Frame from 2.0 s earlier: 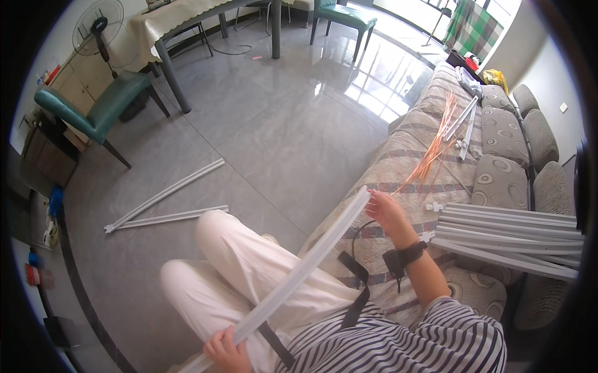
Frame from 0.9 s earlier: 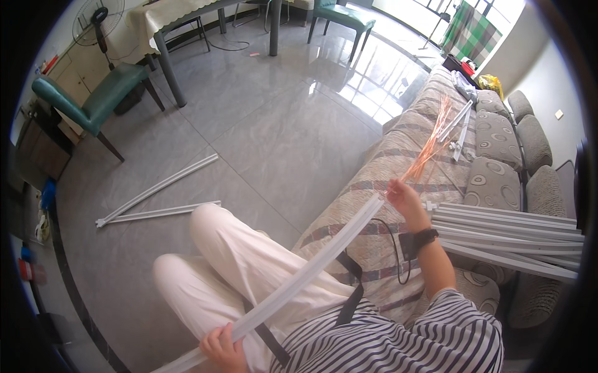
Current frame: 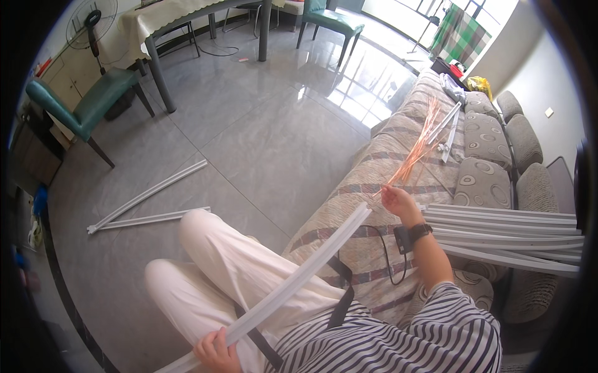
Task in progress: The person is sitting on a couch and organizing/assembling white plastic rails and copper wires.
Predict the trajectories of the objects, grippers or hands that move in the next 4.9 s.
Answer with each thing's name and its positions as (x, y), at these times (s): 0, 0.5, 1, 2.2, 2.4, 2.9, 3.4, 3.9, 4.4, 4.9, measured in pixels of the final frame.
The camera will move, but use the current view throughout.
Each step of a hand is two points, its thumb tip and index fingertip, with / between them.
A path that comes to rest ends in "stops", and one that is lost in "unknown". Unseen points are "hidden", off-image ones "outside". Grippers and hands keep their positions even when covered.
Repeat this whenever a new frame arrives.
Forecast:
thin copper wire: (383, 189) (370, 204) hidden hidden hidden hidden hidden hidden hidden hidden
thin copper wire: hidden hidden hidden (423, 144) (414, 148) (407, 164) (404, 165) (416, 169) (395, 184) (396, 185)
right hand: (389, 184)/(384, 183) (371, 202)/(367, 204) (378, 196)/(373, 199) (402, 174)/(401, 172) (387, 179)/(388, 178) (369, 201)/(363, 201) (373, 192)/(368, 192) (413, 169)/(410, 171) (373, 201)/(363, 205) (397, 182)/(387, 186)

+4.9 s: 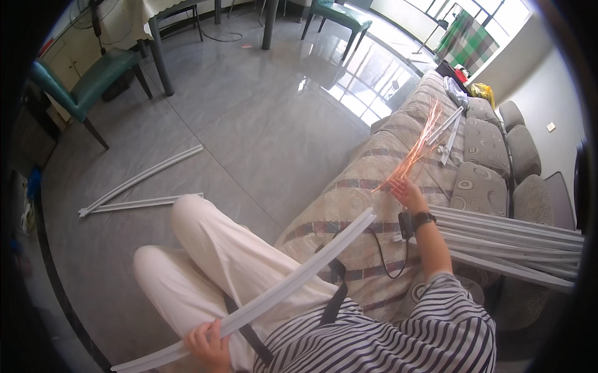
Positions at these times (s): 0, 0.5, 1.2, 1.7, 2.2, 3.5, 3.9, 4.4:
long white plastic rail: (267, 298) (269, 296) (269, 295) (268, 296) (268, 297) outside hidden hidden
thin copper wire: (396, 184) (385, 188) (378, 198) hidden hidden hidden hidden hidden
left hand: (228, 332)/(217, 321) (228, 332)/(216, 320) (227, 331)/(216, 320) (226, 331)/(214, 319) (225, 332)/(214, 320) (169, 358)/(145, 349) unknown
right hand: (397, 181)/(387, 184) (389, 184)/(383, 185) (386, 190)/(381, 191) (376, 200)/(366, 201) (400, 178)/(395, 178) (365, 163)/(354, 161) (334, 185)/(326, 182) (316, 200)/(311, 199)

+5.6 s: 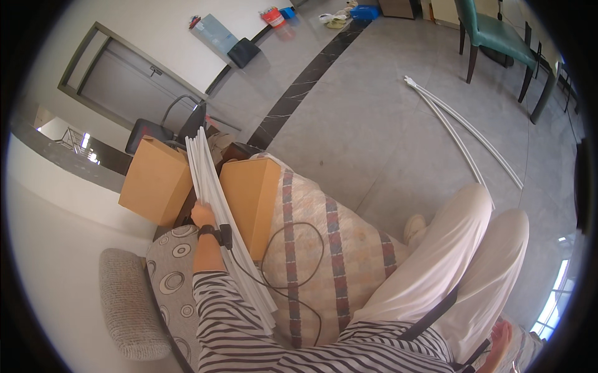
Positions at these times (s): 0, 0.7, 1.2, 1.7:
long white plastic rail: (204, 203) (191, 211) (197, 206) hidden
left hand: (207, 202)/(201, 198) (191, 207)/(190, 207) (192, 208)/(192, 208) (197, 208)/(197, 203)

